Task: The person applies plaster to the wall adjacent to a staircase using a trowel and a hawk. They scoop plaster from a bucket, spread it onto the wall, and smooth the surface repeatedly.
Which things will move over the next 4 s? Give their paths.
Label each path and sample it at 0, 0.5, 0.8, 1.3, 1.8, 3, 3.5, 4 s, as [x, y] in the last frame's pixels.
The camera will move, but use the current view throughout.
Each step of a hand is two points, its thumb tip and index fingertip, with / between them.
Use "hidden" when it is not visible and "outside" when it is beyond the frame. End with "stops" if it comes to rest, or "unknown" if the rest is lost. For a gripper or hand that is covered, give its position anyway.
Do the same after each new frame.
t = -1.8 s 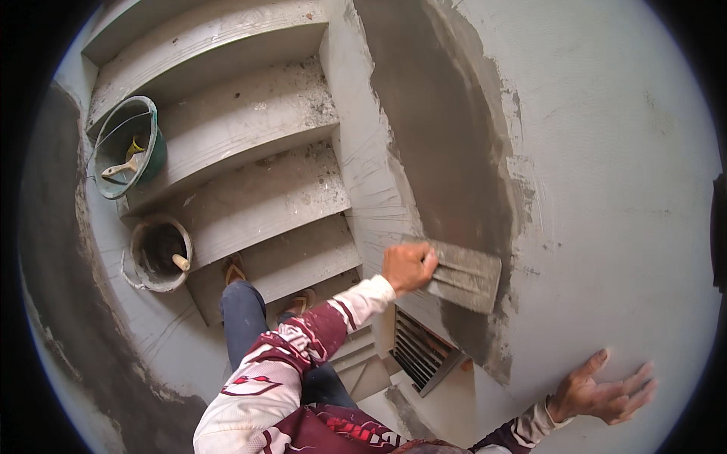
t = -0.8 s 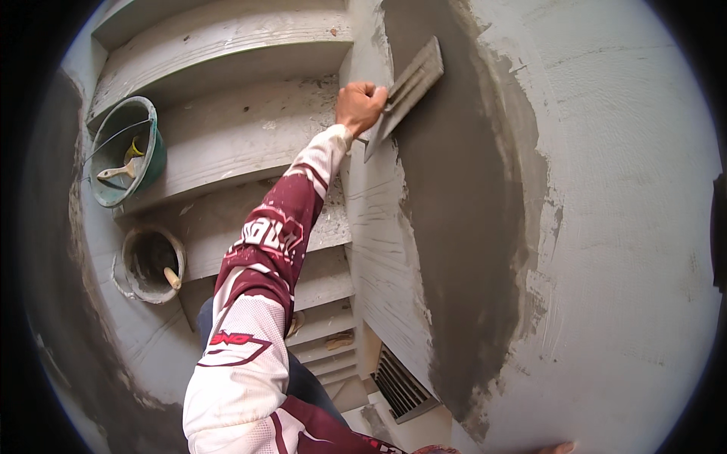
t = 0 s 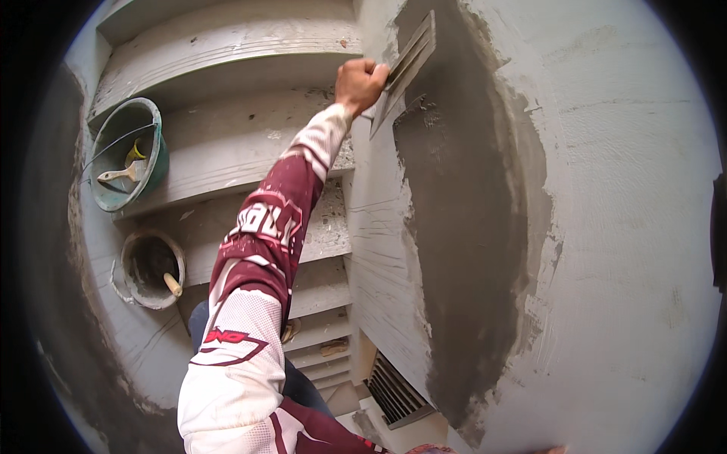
rectangular metal plastering trowel: [403, 70] [428, 135] [441, 220] [440, 375] [382, 213] [425, 365] [386, 289] [419, 267]
left hand: [383, 68]/[374, 84] [408, 121]/[391, 135] [420, 200]/[404, 210] [431, 357]/[418, 359] [376, 209]/[369, 219] [419, 349]/[407, 352] [377, 285]/[371, 299] [408, 268]/[403, 278]

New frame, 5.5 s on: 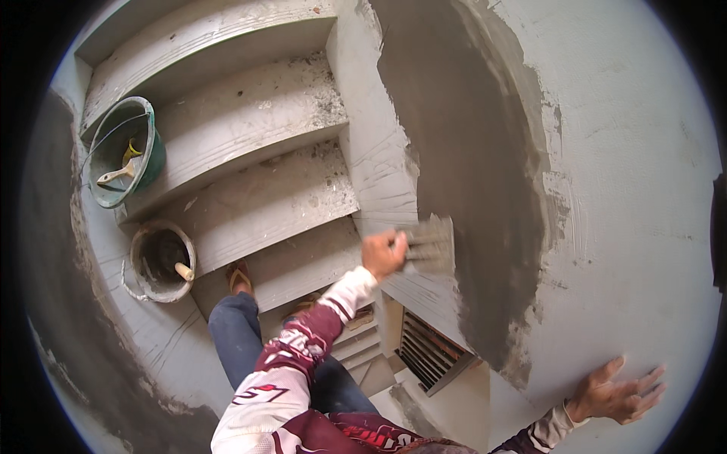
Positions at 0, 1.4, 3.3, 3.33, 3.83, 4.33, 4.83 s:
rectangular metal plastering trowel: [418, 246] [435, 86] [452, 329] [443, 317] [417, 234] [476, 298] [409, 142]
left hand: [404, 236]/[396, 244] [407, 73]/[393, 91] [437, 314]/[432, 320] [431, 307]/[428, 316] [412, 235]/[413, 247] [458, 295]/[452, 300] [391, 137]/[379, 154]

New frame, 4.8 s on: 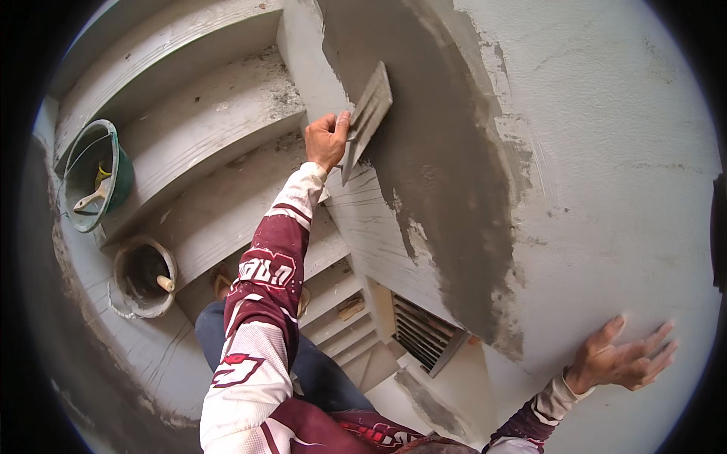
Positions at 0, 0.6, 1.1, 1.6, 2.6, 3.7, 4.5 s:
rectangular metal plastering trowel: [367, 119] [435, 289] [377, 251] [385, 223] [256, 309] [264, 321] [243, 314]
left hand: [348, 117]/[339, 136] [423, 276]/[412, 284] [374, 254]/[379, 266] [380, 216]/[385, 229] [248, 300]/[257, 305] [258, 317]/[276, 325] [246, 319]/[257, 315]
right hand: [625, 311]/[670, 316] [625, 313]/[668, 317] [617, 318]/[659, 324] [606, 368]/[640, 382] [599, 355]/[630, 363] [584, 378]/[617, 393] [365, 357]/[373, 352]

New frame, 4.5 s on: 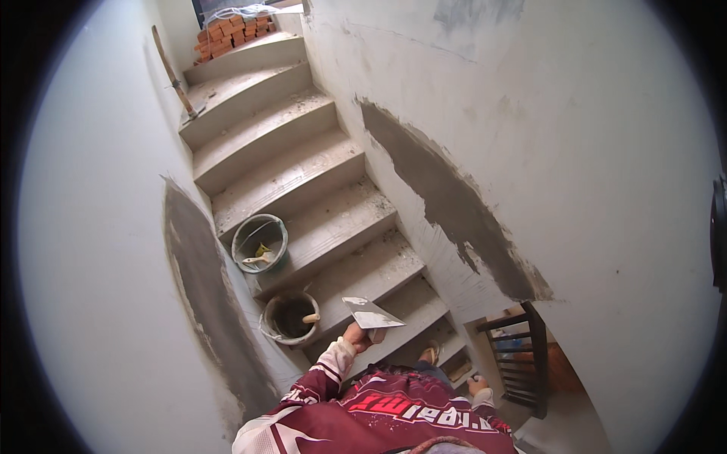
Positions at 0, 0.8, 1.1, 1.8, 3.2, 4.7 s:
rectangular metal plastering trowel: [370, 313] [391, 278] [386, 263] [367, 179] [365, 132] [407, 297]
left hand: [372, 315]/[379, 315] [390, 281]/[392, 279] [375, 262]/[385, 262] [360, 181]/[368, 181] [358, 133]/[366, 131] [407, 299]/[423, 304]
right hand: [466, 379]/[473, 376] [479, 370]/[484, 367] [484, 350]/[489, 347] [481, 354]/[487, 352] [477, 322]/[485, 320] [450, 382]/[455, 381]

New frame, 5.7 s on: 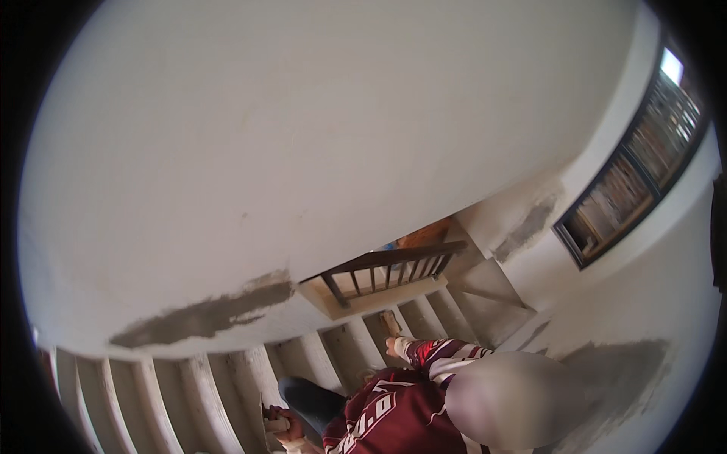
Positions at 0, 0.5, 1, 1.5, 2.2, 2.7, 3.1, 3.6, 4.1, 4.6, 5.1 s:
rectangular metal plastering trowel: [270, 422] [301, 445] outside outside outside outside outside outside outside outside outside
pointed trowel with wooden handle: outside outside outside outside outside [253, 448] [264, 451] [256, 452] outside outside outside
left hand: [267, 414]/[267, 409] [301, 451]/[298, 443] outside outside outside outside outside outside outside outside outside
right hand: [389, 352]/[392, 345] [370, 354]/[369, 346] [314, 409]/[308, 404] [293, 453]/[291, 445] [299, 441]/[290, 438] [270, 405]/[262, 402] [274, 407]/[268, 408] [280, 416]/[271, 414] [298, 443]/[290, 444] [283, 435]/[276, 436] [268, 419]/[261, 419]

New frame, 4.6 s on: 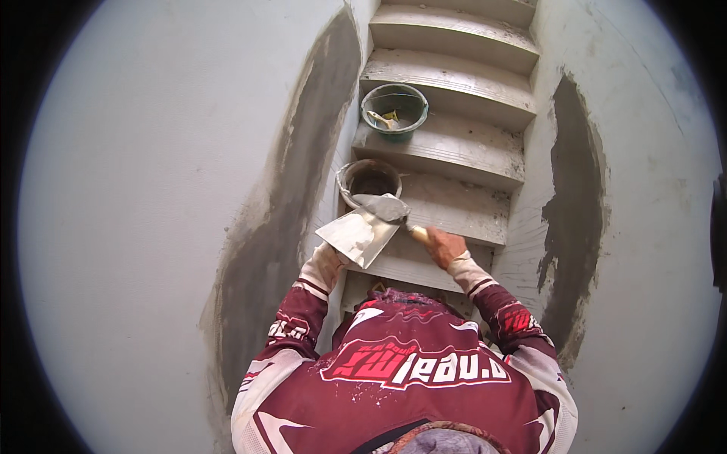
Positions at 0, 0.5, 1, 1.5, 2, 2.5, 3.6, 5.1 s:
rectangular metal plastering trowel: [360, 233] [348, 226] [350, 218] [353, 217] [354, 176] [387, 181] [376, 222] [384, 212]
pointed trowel with wooden handle: [395, 217] [424, 207] [421, 208] [402, 235] [421, 232] [427, 211] [426, 224] [449, 194]
left hand: [363, 242]/[367, 233] [348, 232]/[352, 220] [350, 229]/[353, 218] [356, 223]/[361, 219] [354, 180]/[355, 172] [370, 201]/[375, 180] [372, 224]/[378, 216] [374, 223]/[369, 208]
right hand: [429, 244]/[431, 236] [450, 236]/[454, 228] [443, 242]/[448, 233] [437, 260]/[437, 247] [427, 275]/[435, 261] [408, 252]/[424, 240] [446, 256]/[451, 235] [452, 238]/[461, 219]

